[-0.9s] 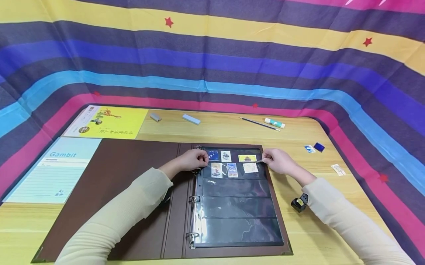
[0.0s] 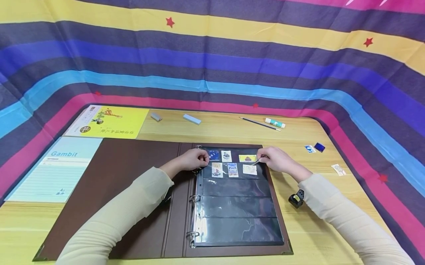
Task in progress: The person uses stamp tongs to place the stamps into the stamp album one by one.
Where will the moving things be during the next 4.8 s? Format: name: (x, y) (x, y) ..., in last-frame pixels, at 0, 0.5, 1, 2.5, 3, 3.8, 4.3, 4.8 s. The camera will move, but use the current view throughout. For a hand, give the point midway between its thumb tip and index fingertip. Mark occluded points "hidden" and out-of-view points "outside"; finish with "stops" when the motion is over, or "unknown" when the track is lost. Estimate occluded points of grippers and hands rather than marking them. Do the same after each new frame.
metal stamp tongs: (256, 162) (250, 162) (250, 163) (319, 152) (314, 154) (305, 160) (303, 149) (301, 152)
light blue and white stamp: (310, 149) (310, 149) (310, 149) (311, 149) (305, 151) (297, 154) (296, 155) (293, 155)
left hand: (206, 165) (206, 165) (206, 165) (207, 182) stops
right hand: (260, 161) (254, 161) (253, 162) (325, 154) (319, 157) (311, 163) (308, 151) (308, 151)

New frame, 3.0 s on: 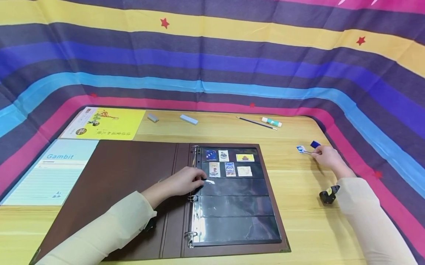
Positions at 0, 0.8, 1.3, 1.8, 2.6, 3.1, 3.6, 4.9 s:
metal stamp tongs: (310, 152) (301, 158) (299, 147) (298, 150) (259, 150) (229, 161) (222, 172) (231, 165)
light blue and white stamp: (301, 149) (293, 153) (292, 153) (290, 154) (248, 157) (219, 168) (213, 180) (211, 187)
right hand: (315, 155) (308, 161) (304, 149) (304, 150) (264, 150) (233, 160) (227, 172) (234, 165)

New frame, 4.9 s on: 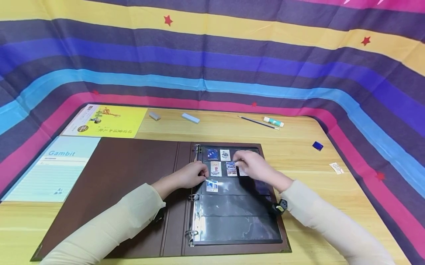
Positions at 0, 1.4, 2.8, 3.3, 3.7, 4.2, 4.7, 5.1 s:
metal stamp tongs: (232, 165) (334, 168) (312, 158) (307, 155) (303, 149) (254, 157) (235, 167) (236, 172)
white patterned stamp: (337, 168) (332, 165) (301, 161) (301, 160) (293, 153) (246, 163) (226, 173) (227, 180)
right hand: (236, 164) (337, 173) (319, 160) (315, 157) (310, 150) (261, 158) (240, 168) (241, 172)

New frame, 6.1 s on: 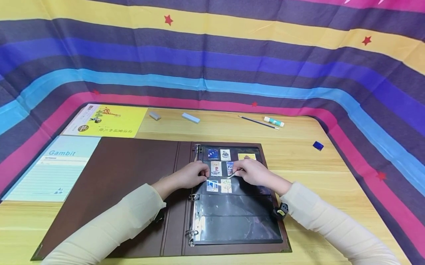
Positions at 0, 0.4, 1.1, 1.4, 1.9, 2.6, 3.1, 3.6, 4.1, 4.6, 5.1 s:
metal stamp tongs: (231, 176) (253, 154) (320, 148) (319, 150) (302, 152) (303, 153) (295, 147) (290, 145) (289, 143) (258, 155) (248, 168)
dark blue stamp: (318, 146) (318, 146) (318, 146) (319, 146) (300, 148) (293, 151) (287, 151) (287, 151) (282, 149) (249, 162) (241, 176)
right hand: (235, 174) (259, 155) (327, 152) (326, 154) (309, 154) (310, 155) (300, 149) (295, 146) (296, 143) (263, 153) (254, 168)

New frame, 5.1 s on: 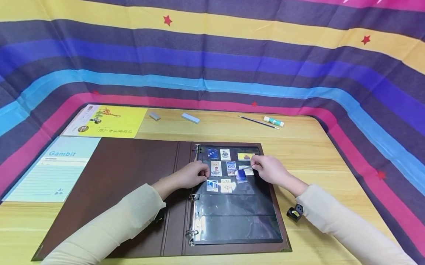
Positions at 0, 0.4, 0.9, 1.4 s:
dark blue stamp: (240, 176) (243, 184) stops

